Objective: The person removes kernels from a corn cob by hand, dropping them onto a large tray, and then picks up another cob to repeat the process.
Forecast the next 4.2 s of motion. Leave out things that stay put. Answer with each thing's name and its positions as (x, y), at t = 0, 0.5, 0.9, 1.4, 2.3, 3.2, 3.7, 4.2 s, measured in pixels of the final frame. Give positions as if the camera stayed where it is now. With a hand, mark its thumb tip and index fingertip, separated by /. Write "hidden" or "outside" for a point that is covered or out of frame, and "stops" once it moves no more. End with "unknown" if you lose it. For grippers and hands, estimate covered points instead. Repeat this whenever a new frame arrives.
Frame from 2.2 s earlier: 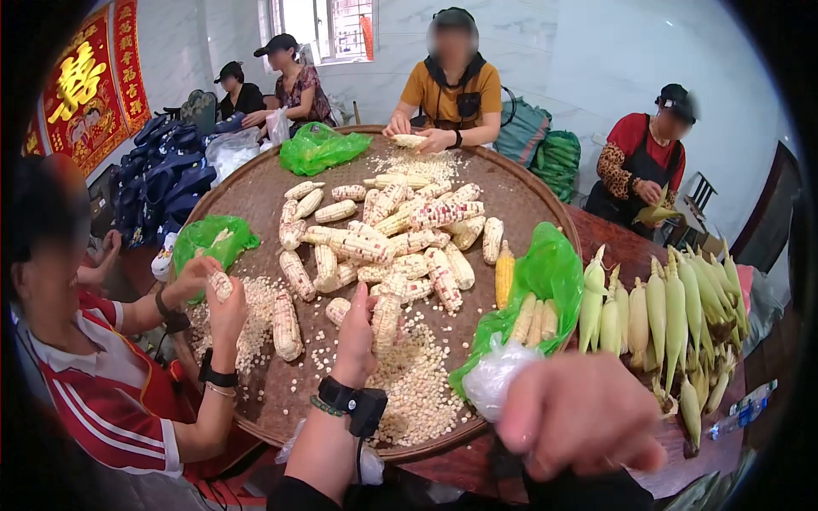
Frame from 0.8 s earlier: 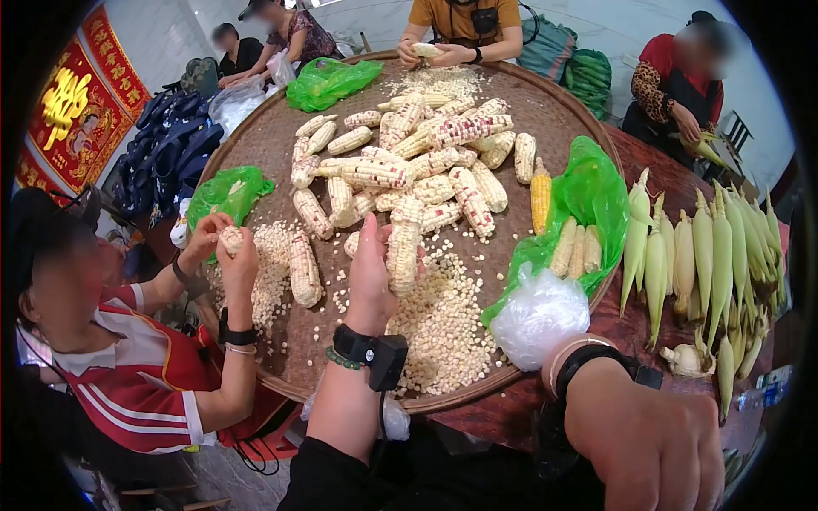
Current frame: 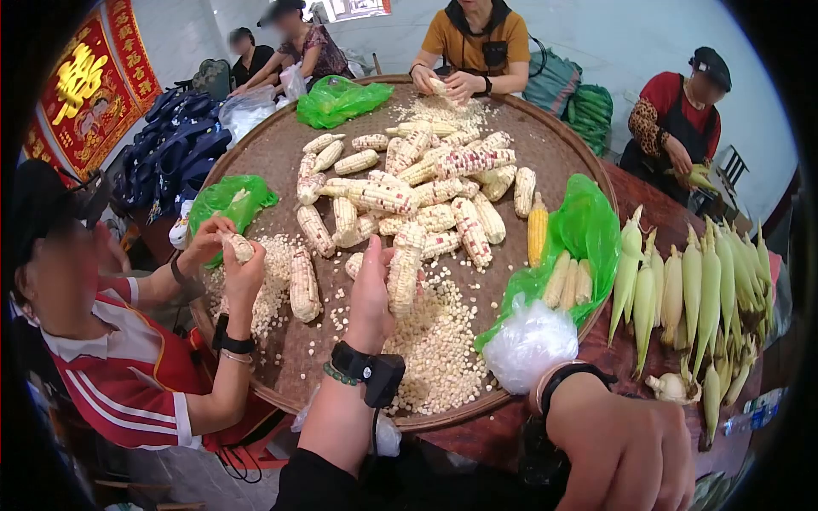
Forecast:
left hand: (371, 236)/(409, 249) (394, 244)/(414, 250) (399, 247)/(414, 256) (382, 243)/(412, 250) (386, 242)/(407, 259) (390, 258)/(409, 264) (393, 246)/(412, 248) (403, 251)/(417, 250)
right hand: outside/(630, 507) (406, 205)/(393, 223) (406, 208)/(395, 241) (408, 206)/(399, 238) (411, 207)/(406, 233) (404, 224)/(406, 242) (413, 217)/(409, 238) (421, 215)/(414, 235)

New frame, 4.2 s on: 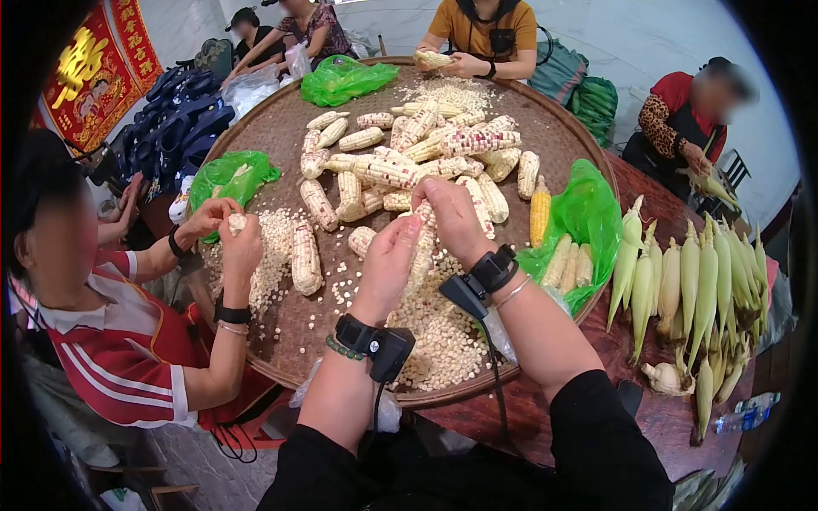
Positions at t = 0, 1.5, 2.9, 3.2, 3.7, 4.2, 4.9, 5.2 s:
left hand: (411, 221)/(423, 222) (406, 225)/(423, 233) (406, 231)/(436, 246) (399, 212)/(432, 232) (416, 219)/(430, 232) (399, 218)/(426, 238) (419, 227)/(423, 232) (398, 229)/(414, 239)
right hand: (431, 185)/(422, 207) (420, 189)/(415, 213) (413, 191)/(411, 223) (419, 183)/(420, 212) (416, 188)/(419, 212) (415, 186)/(422, 214) (418, 184)/(428, 215) (413, 186)/(406, 217)

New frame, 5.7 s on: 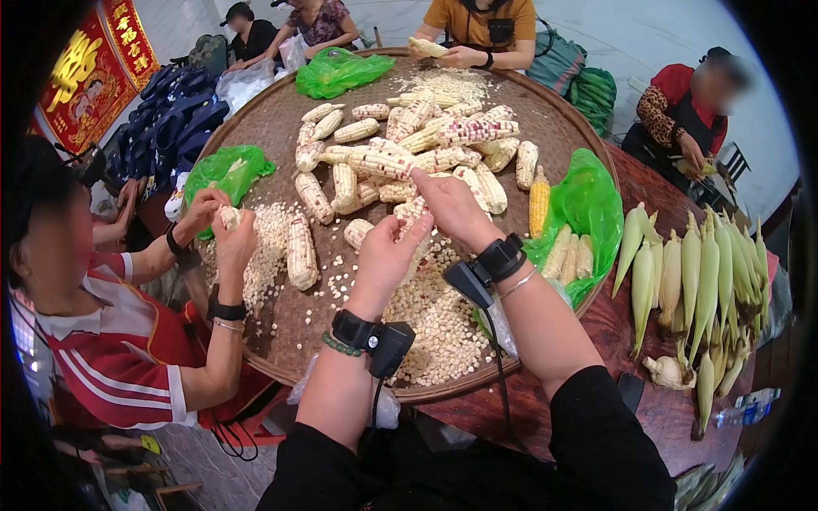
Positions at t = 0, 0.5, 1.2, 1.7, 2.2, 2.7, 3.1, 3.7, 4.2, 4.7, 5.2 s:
left hand: (419, 220)/(416, 230) (405, 216)/(404, 239) (411, 214)/(424, 225) (393, 216)/(410, 231) (413, 216)/(424, 226) (404, 223)/(415, 230) (393, 226)/(401, 245) (410, 211)/(420, 221) (395, 214)/(410, 221) (411, 213)/(418, 219) (408, 203)/(432, 224)
right hand: (414, 173)/(429, 209) (412, 173)/(430, 211) (413, 174)/(427, 205) (410, 175)/(420, 203) (414, 176)/(421, 201) (410, 181)/(416, 200) (411, 180)/(411, 199) (409, 178)/(410, 201) (410, 180)/(406, 204) (412, 177)/(415, 197) (418, 176)/(411, 198)

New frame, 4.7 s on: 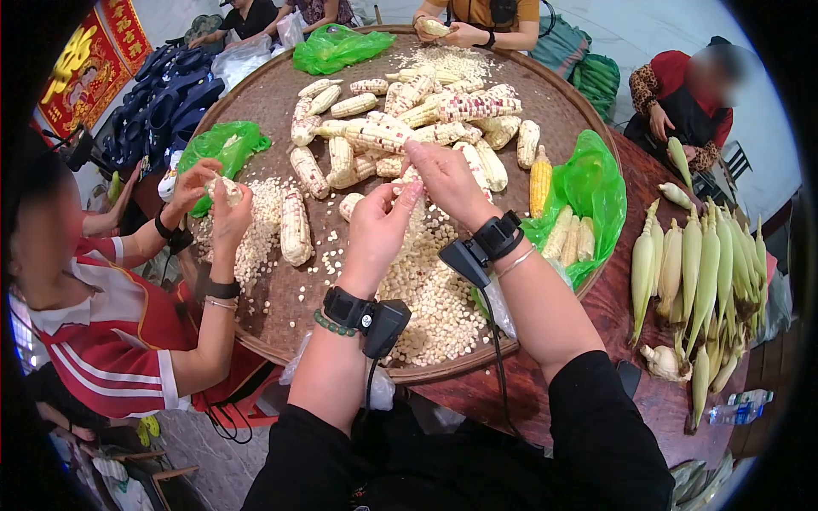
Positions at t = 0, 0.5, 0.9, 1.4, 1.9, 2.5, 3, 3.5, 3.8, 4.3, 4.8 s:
left hand: (410, 186)/(416, 193) (407, 175)/(431, 197) (402, 182)/(420, 200) (372, 179)/(402, 187) (396, 176)/(411, 189) (393, 190)/(408, 202) (403, 183)/(418, 195) (393, 192)/(410, 202) (387, 181)/(411, 193) (397, 186)/(416, 202) (385, 191)/(407, 203)

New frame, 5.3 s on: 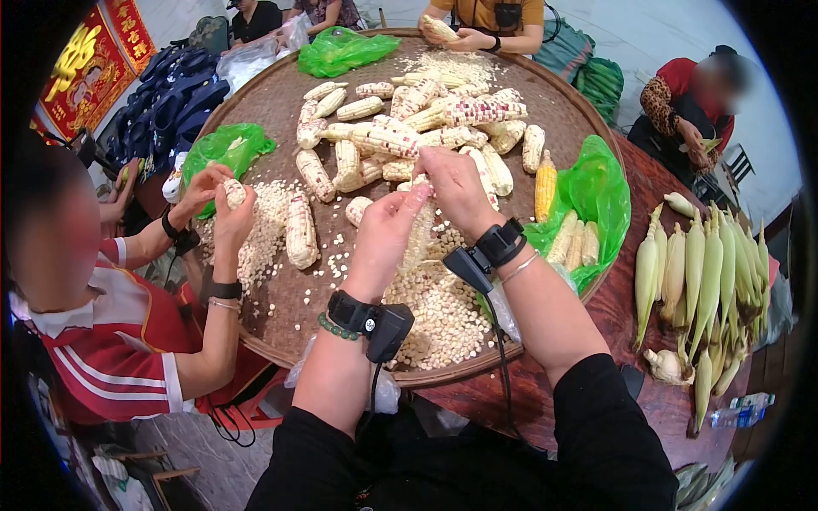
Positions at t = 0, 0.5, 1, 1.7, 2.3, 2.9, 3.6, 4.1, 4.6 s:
left hand: (419, 193)/(431, 204) (405, 197)/(422, 211) (402, 179)/(430, 196) (420, 191)/(438, 209) (408, 191)/(439, 208) (417, 184)/(438, 206) (401, 192)/(423, 209) stops
right hand: (426, 153)/(423, 174) (426, 158)/(420, 179) (424, 147)/(408, 183) (428, 142)/(412, 193) (424, 146)/(413, 193) (426, 142)/(416, 185) (413, 157)/(406, 187) (416, 156)/(414, 182) (419, 158)/(416, 180)

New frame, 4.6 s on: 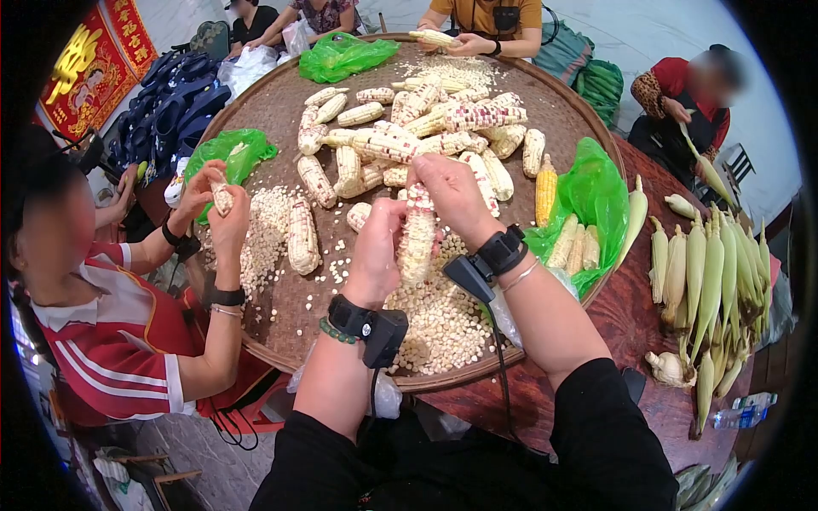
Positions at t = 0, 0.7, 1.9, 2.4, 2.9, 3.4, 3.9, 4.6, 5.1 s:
left hand: (402, 197)/(429, 212) (407, 204)/(424, 216) (410, 198)/(430, 208) (407, 203)/(429, 215) (395, 193)/(419, 196) (424, 201)/(428, 210) (398, 201)/(420, 208) (417, 195)/(436, 214) (409, 199)/(435, 215)

